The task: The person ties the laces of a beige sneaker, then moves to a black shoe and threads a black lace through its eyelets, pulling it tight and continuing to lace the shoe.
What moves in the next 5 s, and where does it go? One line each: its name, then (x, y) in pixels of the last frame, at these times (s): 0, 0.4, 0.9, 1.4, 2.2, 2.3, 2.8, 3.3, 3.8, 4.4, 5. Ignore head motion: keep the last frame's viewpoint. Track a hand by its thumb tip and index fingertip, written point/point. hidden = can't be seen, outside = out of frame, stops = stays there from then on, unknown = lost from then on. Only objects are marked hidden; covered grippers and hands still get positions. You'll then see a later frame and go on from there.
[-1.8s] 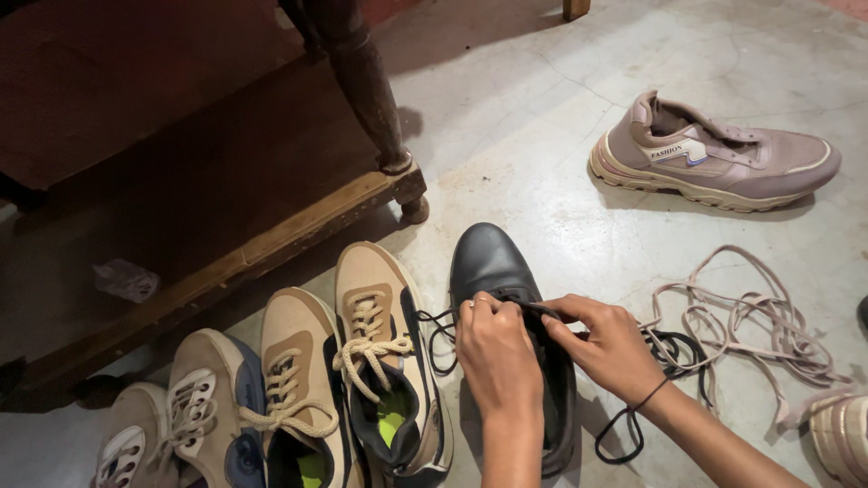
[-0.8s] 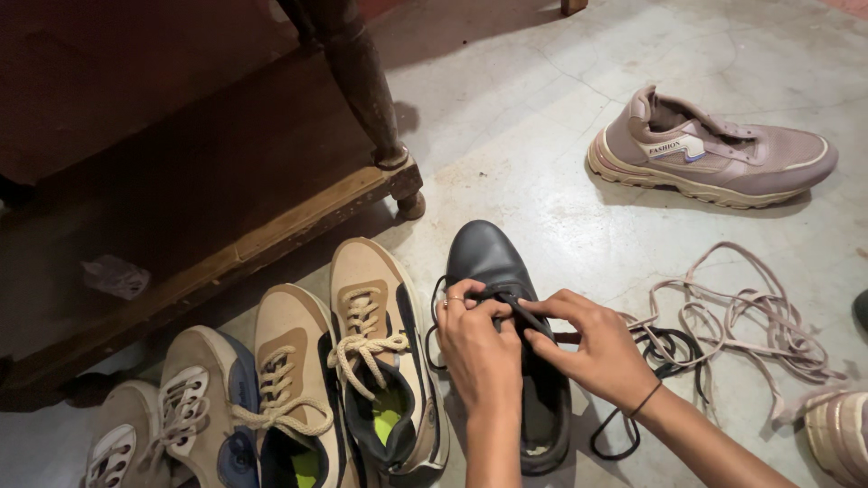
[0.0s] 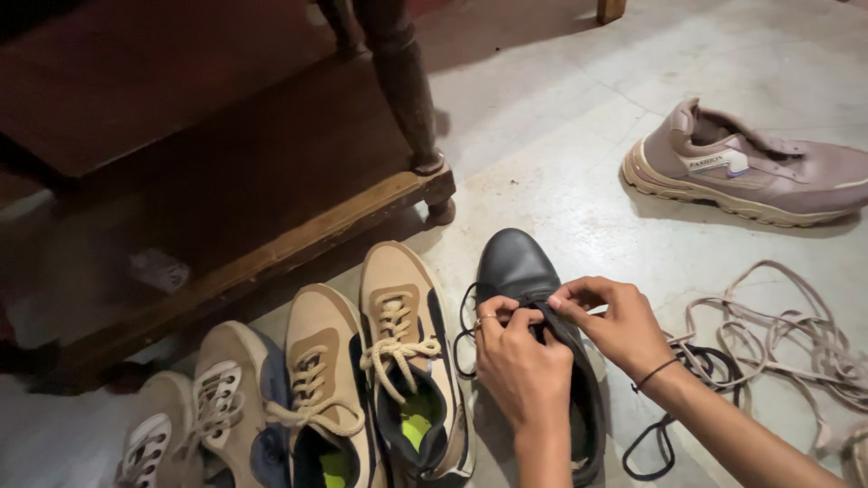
black leather shoe: (540, 347) (527, 349) (524, 362) (518, 363) (525, 358) (523, 358) (520, 357) (519, 359) (529, 355) stops
black shoelace: (540, 306) (565, 292) (530, 316) (541, 313) (535, 317) (524, 314) (570, 321) (544, 320) (559, 319) (555, 244) (641, 260)
left hand: (549, 327)/(539, 320) (537, 357)/(518, 322) (517, 366)/(490, 338) (518, 365)/(491, 342) (515, 363)/(490, 342) (516, 363)/(491, 341) (516, 363)/(491, 341) (517, 363)/(492, 341) (495, 322)/(487, 328) (592, 233)/(607, 270) (594, 264)/(589, 282)
right hand: (559, 303)/(563, 300) (620, 262)/(630, 252) (556, 329)/(536, 312) (558, 323)/(533, 294) (559, 319)/(547, 286) (540, 319)/(533, 303) (604, 325)/(607, 320) (557, 324)/(556, 316) (570, 320)/(589, 338) (626, 238)/(579, 259) (748, 217)/(719, 220)

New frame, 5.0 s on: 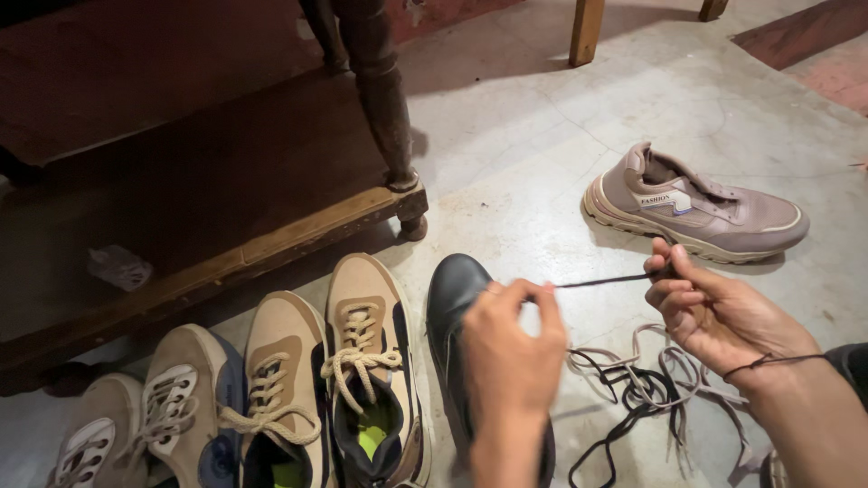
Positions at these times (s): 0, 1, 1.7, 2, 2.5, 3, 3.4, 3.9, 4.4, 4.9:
black shoelace: (590, 283) (501, 318) (474, 341) (469, 337) (477, 335) (522, 340) (519, 338) (527, 346) (538, 350) (495, 338)
left hand: (543, 283)/(540, 300) (499, 325)/(493, 311) (487, 357)/(482, 343) (492, 353)/(488, 345) (489, 350)/(484, 345) (493, 362)/(480, 346) (493, 359)/(477, 345) (491, 360)/(468, 341) (492, 358)/(464, 337) (493, 374)/(447, 322)
right hand: (684, 250)/(660, 251) (515, 324)/(508, 317) (520, 356)/(523, 341) (521, 354)/(517, 348) (511, 361)/(509, 347) (543, 326)/(539, 326) (530, 339)/(522, 314) (542, 331)/(545, 327) (587, 356)/(590, 351) (508, 354)/(501, 334)

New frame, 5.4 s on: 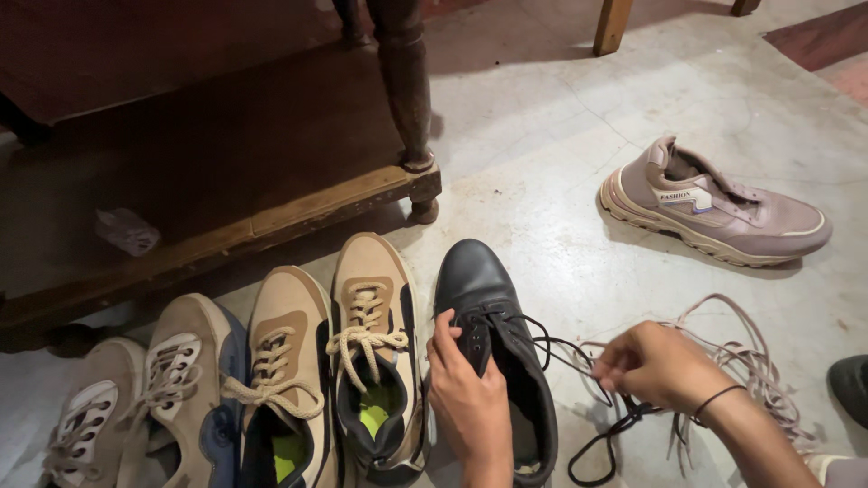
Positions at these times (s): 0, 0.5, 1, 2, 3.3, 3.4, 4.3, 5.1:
black shoelace: (556, 346) (516, 326) (545, 346) (508, 289) (561, 310) (546, 299) (515, 314) (497, 326)
left hand: (487, 350)/(445, 308) (488, 345)/(455, 313) (490, 344)/(463, 316) (499, 337)/(476, 328) (496, 331)/(482, 309) (499, 347)/(476, 321) (484, 333)/(482, 329) (487, 328)/(491, 326)
right hand: (600, 381)/(598, 371) (530, 343)/(530, 327) (545, 331)/(557, 309) (516, 276)/(527, 300) (589, 265)/(566, 252) (554, 286)/(551, 293) (546, 356)/(527, 337) (507, 340)/(511, 331)

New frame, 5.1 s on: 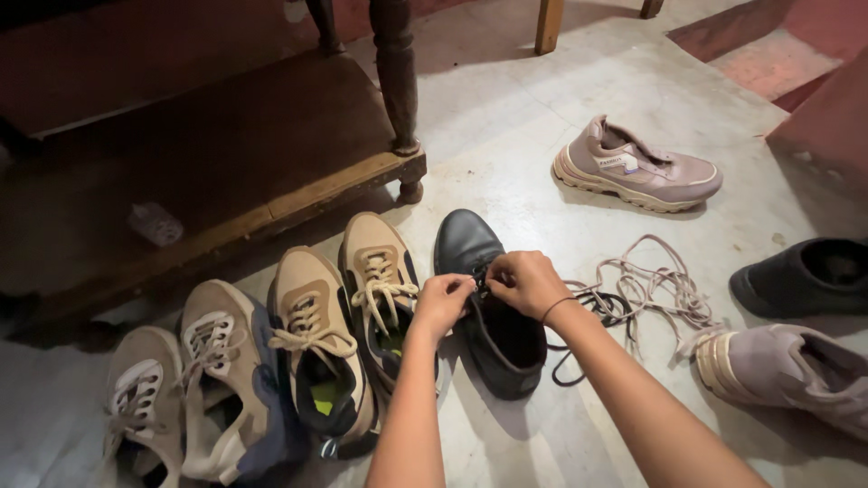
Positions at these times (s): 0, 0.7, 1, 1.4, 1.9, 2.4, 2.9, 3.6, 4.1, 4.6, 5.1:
black shoelace: (481, 278) (478, 285) (476, 276) (481, 275) (482, 268) (470, 279) (488, 267) (486, 270) (477, 272) (473, 277) (523, 277)
left hand: (473, 282)/(475, 282) (472, 282)/(475, 282) (467, 272)/(474, 278) (469, 283)/(470, 281) (458, 281)/(453, 261) (421, 300)/(405, 283) (471, 286)/(453, 288) (477, 289)/(461, 283) (477, 291)/(448, 286) (458, 294)/(443, 285) (526, 258)/(509, 250)
right hand: (492, 285)/(493, 278) (484, 285)/(487, 277) (485, 288)/(491, 282) (499, 304)/(494, 275) (508, 310)/(521, 255) (522, 307)/(541, 260) (524, 306)/(533, 262) (524, 307)/(527, 266) (518, 304)/(524, 266) (514, 305)/(529, 282) (513, 295)/(535, 295)

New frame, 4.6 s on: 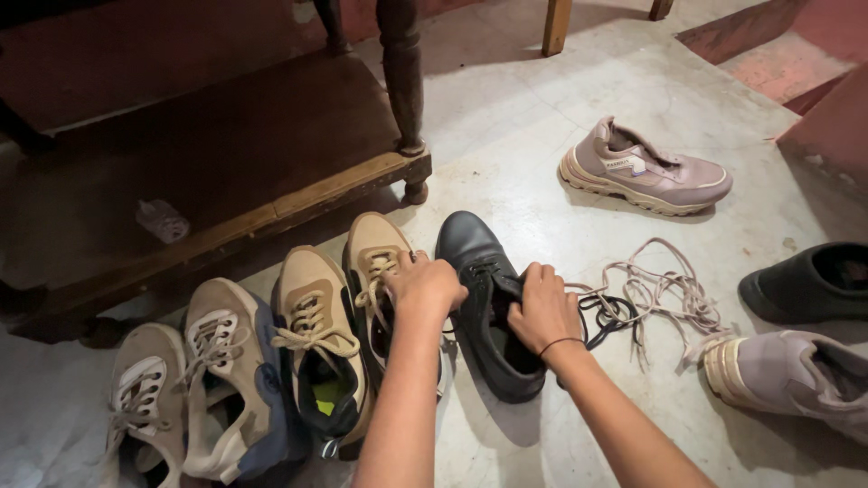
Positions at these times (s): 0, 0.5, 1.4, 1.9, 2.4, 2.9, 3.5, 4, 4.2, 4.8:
black shoelace: (475, 275) (524, 276) (543, 258) (605, 178) (509, 261) (484, 279) (476, 276) (477, 274) (472, 274) (486, 272)
left hand: (459, 293)/(445, 283) (527, 257)/(511, 248) (671, 197)/(661, 201) (593, 192)/(579, 188) (497, 273)/(474, 277) (479, 285)/(470, 286) (475, 287)/(470, 288) (474, 278)/(465, 286) (454, 284)/(447, 300) (471, 292)/(466, 290)
right hand: (516, 304)/(531, 281) (514, 294)/(536, 294) (692, 169)/(668, 157) (661, 138)/(639, 145) (509, 251)/(508, 254) (505, 295)/(503, 283) (491, 295)/(490, 285) (500, 299)/(492, 283) (508, 298)/(507, 264) (525, 302)/(529, 285)

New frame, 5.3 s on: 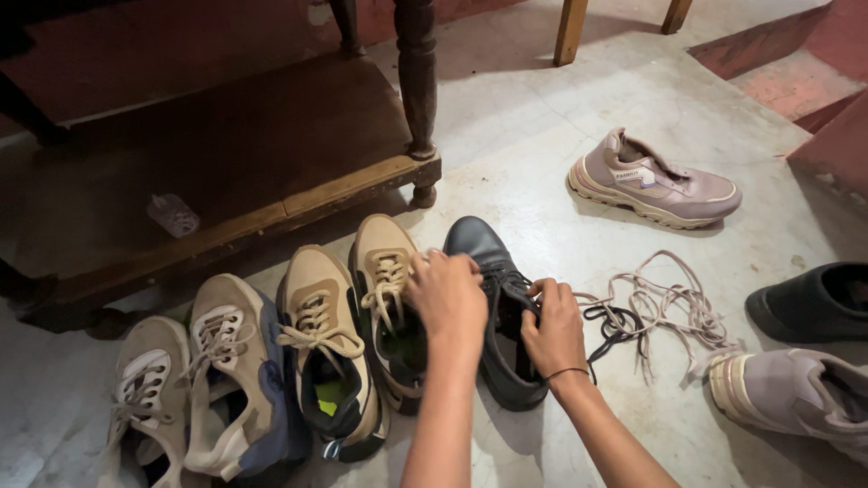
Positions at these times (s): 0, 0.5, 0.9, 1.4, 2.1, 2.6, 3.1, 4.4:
black shoelace: (499, 277) (486, 278) (492, 275) (489, 275) (481, 284) (486, 280) (519, 252) (513, 275)
left hand: (477, 278)/(470, 271) (453, 300)/(437, 294) (495, 291)/(471, 286) (482, 298)/(460, 299) (466, 321)/(463, 313) (486, 296)/(456, 289) (540, 215)/(518, 247) (511, 276)/(510, 270)
right hand: (533, 310)/(536, 291) (533, 308)/(537, 289) (534, 307)/(539, 289) (532, 307)/(540, 293) (533, 310)/(538, 297) (515, 311)/(536, 299) (510, 277)/(506, 286) (521, 277)/(519, 274)

